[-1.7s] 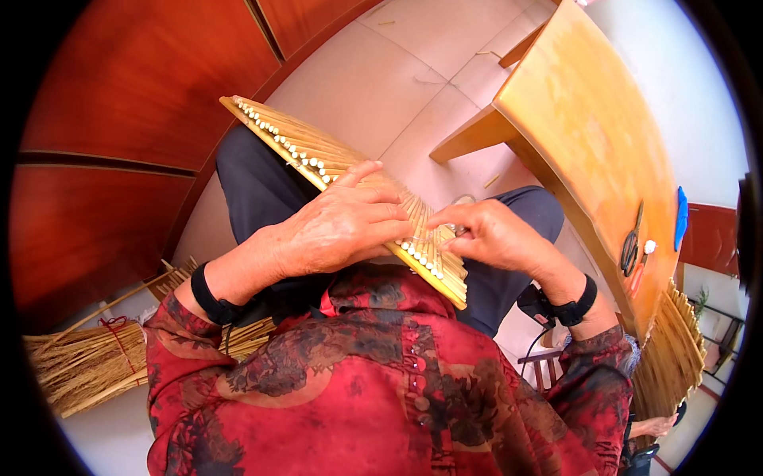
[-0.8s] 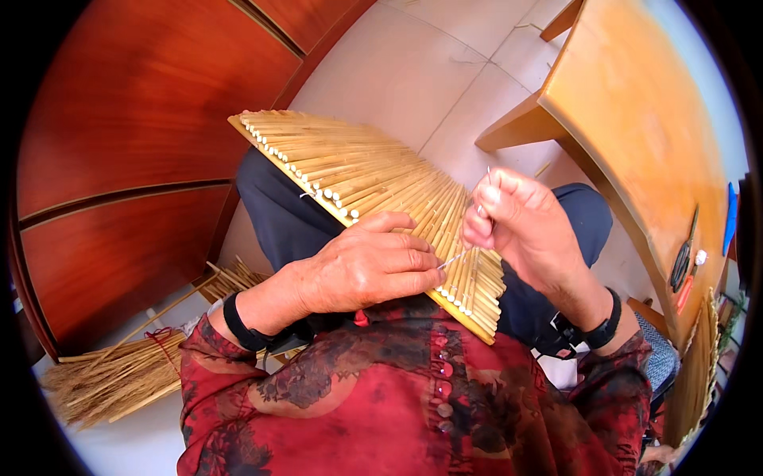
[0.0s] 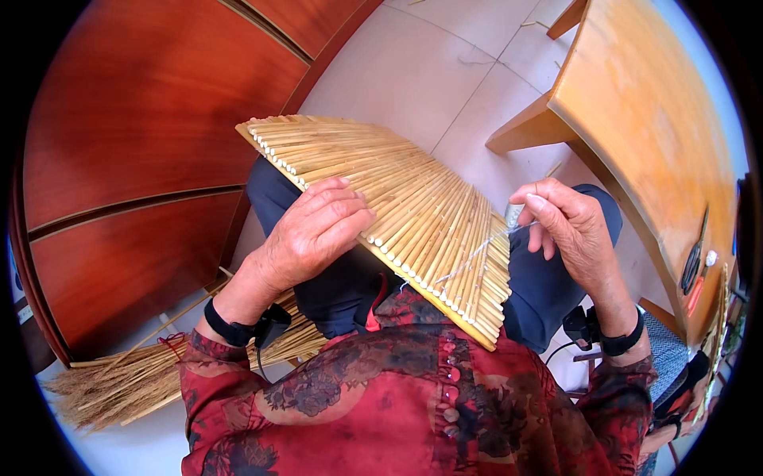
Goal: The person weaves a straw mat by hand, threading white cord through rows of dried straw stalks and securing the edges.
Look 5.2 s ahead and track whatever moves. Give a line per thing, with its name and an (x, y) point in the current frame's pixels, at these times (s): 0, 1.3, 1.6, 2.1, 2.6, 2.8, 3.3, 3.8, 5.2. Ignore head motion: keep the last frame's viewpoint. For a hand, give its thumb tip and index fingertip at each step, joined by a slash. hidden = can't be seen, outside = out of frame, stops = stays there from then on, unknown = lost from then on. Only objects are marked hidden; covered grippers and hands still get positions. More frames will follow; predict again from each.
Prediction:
woven straw mat: (393, 200) (402, 204) (403, 200) (401, 201) (398, 202) (396, 200) (390, 195) (386, 197) (376, 194)
needle with white cord: (486, 244) (430, 281) (431, 283) (432, 283) (432, 283) (432, 278) (446, 261) (447, 264) (447, 268)
left hand: (355, 234)/(369, 212) (381, 271)/(402, 250) (391, 271)/(405, 258) (392, 271)/(405, 260) (394, 273)/(406, 261) (397, 273)/(406, 259) (406, 267)/(417, 240) (399, 271)/(411, 245) (394, 261)/(406, 243)
right hand: (530, 199)/(515, 201) (456, 284)/(446, 272) (454, 291)/(438, 280) (455, 289)/(440, 279) (457, 284)/(440, 278) (468, 280)/(450, 269) (484, 256)/(463, 247) (478, 254)/(464, 248) (483, 260)/(457, 250)

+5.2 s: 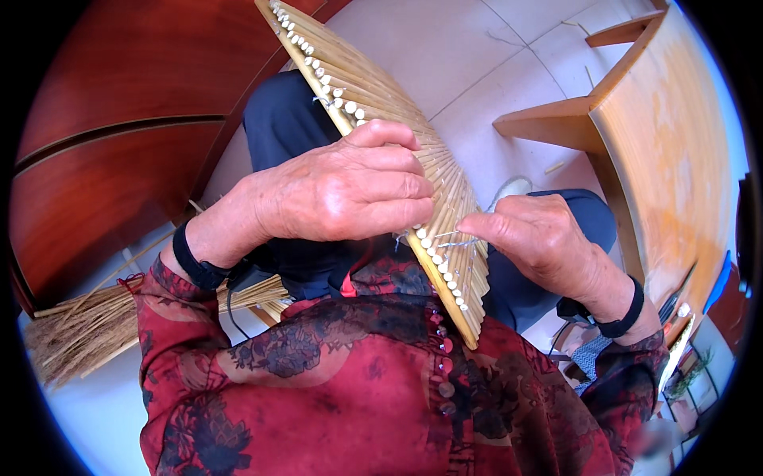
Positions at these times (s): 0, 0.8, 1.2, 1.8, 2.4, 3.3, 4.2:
woven straw mat: (399, 143) (389, 145) (388, 145) (391, 148) (397, 150) (418, 137) (558, 209)
needle with white cord: (454, 240) (447, 242) (447, 242) (443, 241) (444, 218) hidden hidden
left hand: (401, 221)/(421, 205) (401, 225)/(421, 205) (401, 223)/(419, 205) (403, 218)/(425, 204) (412, 220)/(431, 205) (440, 197)/(458, 183) (616, 75)/(618, 34)
right hand: (492, 241)/(472, 226) (481, 245)/(462, 227) (478, 243)/(459, 228) (468, 243)/(461, 234) (456, 239)/(461, 228) (466, 238)/(480, 197) unknown

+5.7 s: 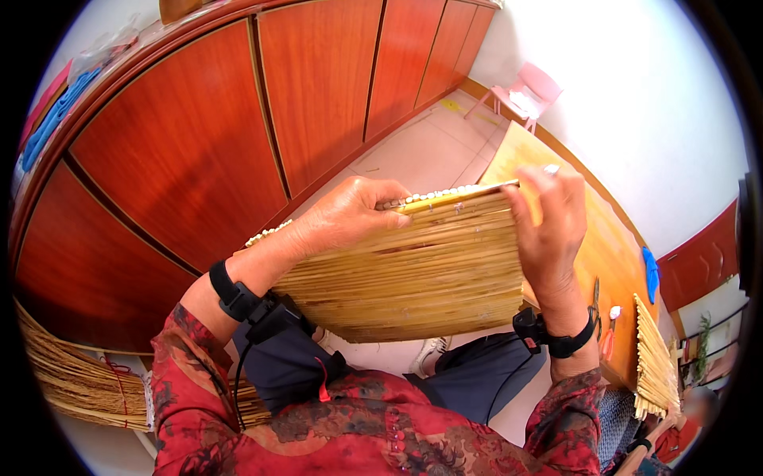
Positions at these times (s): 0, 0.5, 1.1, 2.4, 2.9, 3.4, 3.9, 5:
woven straw mat: (403, 268) (395, 269) (386, 270) (415, 278) (422, 279) (424, 283) (427, 281) (397, 269)
needle with white cord: hidden hidden (441, 240) (442, 273) (445, 273) (473, 289) (509, 281) (448, 265)
left hand: (406, 221)/(410, 209) (415, 212)/(411, 204) (411, 223)/(409, 206) (430, 262)/(439, 249) (426, 270)/(441, 256) (427, 265)/(436, 245) (432, 252)/(427, 245) (372, 255)/(364, 241)
right hand: (505, 193)/(510, 167) (431, 224)/(431, 214) (479, 218)/(465, 231) (432, 289)/(436, 291) (438, 286)/(436, 289) (466, 315)/(467, 317) (554, 309)/(549, 309) (486, 234)/(467, 231)

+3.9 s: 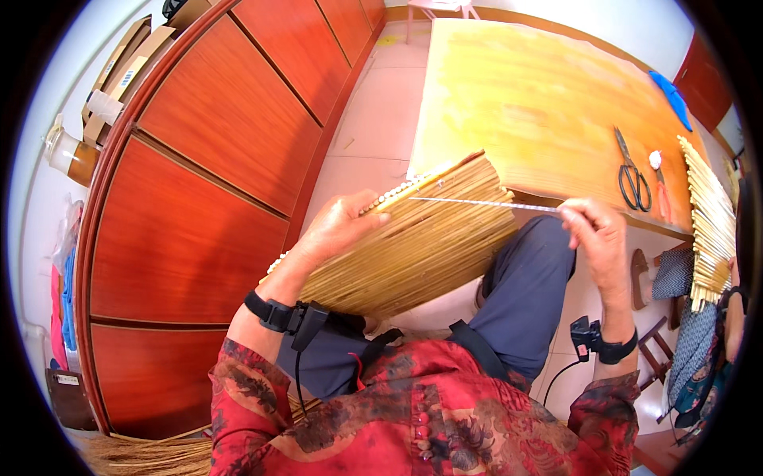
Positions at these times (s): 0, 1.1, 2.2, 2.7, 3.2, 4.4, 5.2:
woven straw mat: (399, 246) (339, 264) (226, 265) (304, 260) (305, 258) (310, 265) (341, 248)
needle with white cord: (489, 203) (349, 254) (226, 242) (277, 241) (273, 240) (308, 242) (366, 236)
left hand: (385, 216)/(384, 209) (305, 267)/(299, 254) (172, 276)/(172, 264) (267, 267)/(267, 256) (282, 271)/(275, 251) (295, 268)/(284, 242) (333, 263)/(320, 238)
right hand: (562, 213)/(557, 215) (370, 197)/(356, 203) (248, 246)/(239, 246) (296, 236)/(288, 231) (292, 243)/(279, 234) (308, 231)/(296, 225) (354, 223)/(348, 219)

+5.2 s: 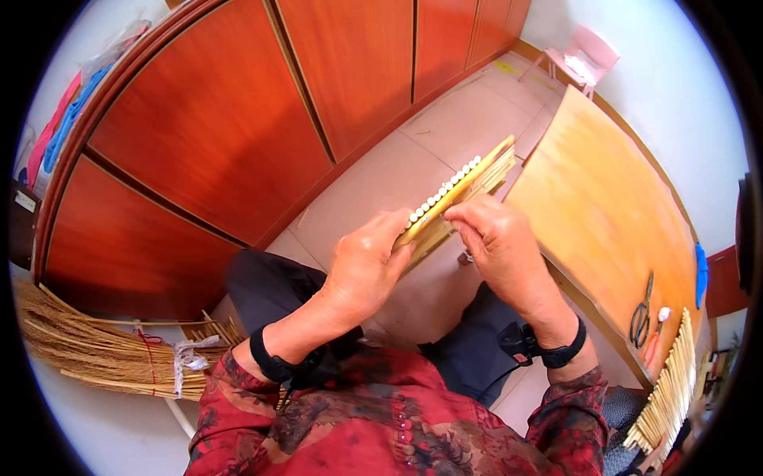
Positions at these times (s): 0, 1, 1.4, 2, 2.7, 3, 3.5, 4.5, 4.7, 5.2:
woven straw mat: (423, 238) (443, 240) (447, 233) (409, 223) (397, 211) (400, 209) (400, 209) (438, 220) (443, 224) (434, 232)
needle with white cord: (459, 244) (466, 272) (474, 273) (491, 203) (400, 189) (403, 183) (404, 181) (451, 232) (472, 245) (487, 254)
left hand: (405, 247)/(409, 217) (435, 268)/(443, 231) (440, 262)/(451, 225) (398, 219)/(408, 193) (378, 209)/(383, 180) (381, 208)/(384, 177) (381, 207)/(384, 178) (432, 253)/(436, 216) (443, 262)/(451, 224) (453, 264)/(459, 227)
right hand: (456, 225)/(451, 218) (471, 263)/(466, 261) (489, 266)/(487, 265) (582, 192)/(568, 180) (408, 197)/(403, 195) (412, 193)/(407, 189) (413, 195)/(407, 185) (460, 232)/(457, 224) (476, 248)/(474, 239) (501, 257)/(500, 242)

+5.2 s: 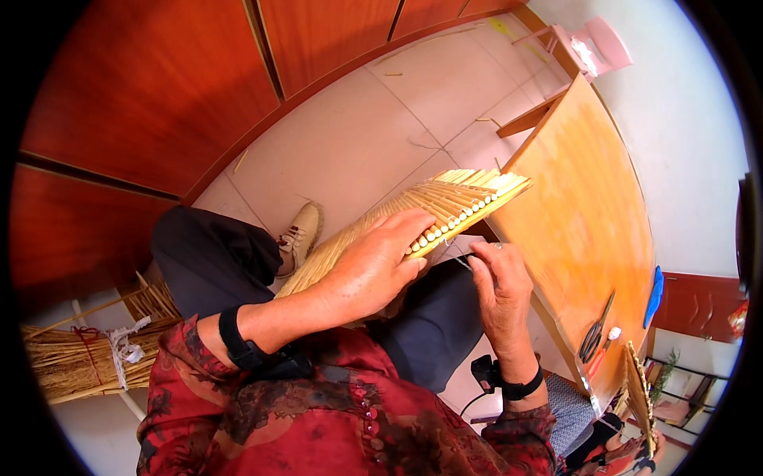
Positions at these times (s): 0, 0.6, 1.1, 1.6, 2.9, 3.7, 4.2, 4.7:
left hand: (417, 264)/(431, 217) (425, 262)/(435, 214) (423, 262)/(435, 215) (425, 263)/(435, 216) (426, 269)/(437, 218) (417, 286)/(436, 228) (421, 269)/(438, 223) (428, 256)/(442, 214)
right hand: (474, 261)/(477, 244) (469, 262)/(462, 249) (471, 258)/(464, 246) (468, 254)/(463, 243) (463, 251)/(458, 243) (464, 266)/(457, 258) (464, 248)/(455, 248) (467, 232)/(464, 230)

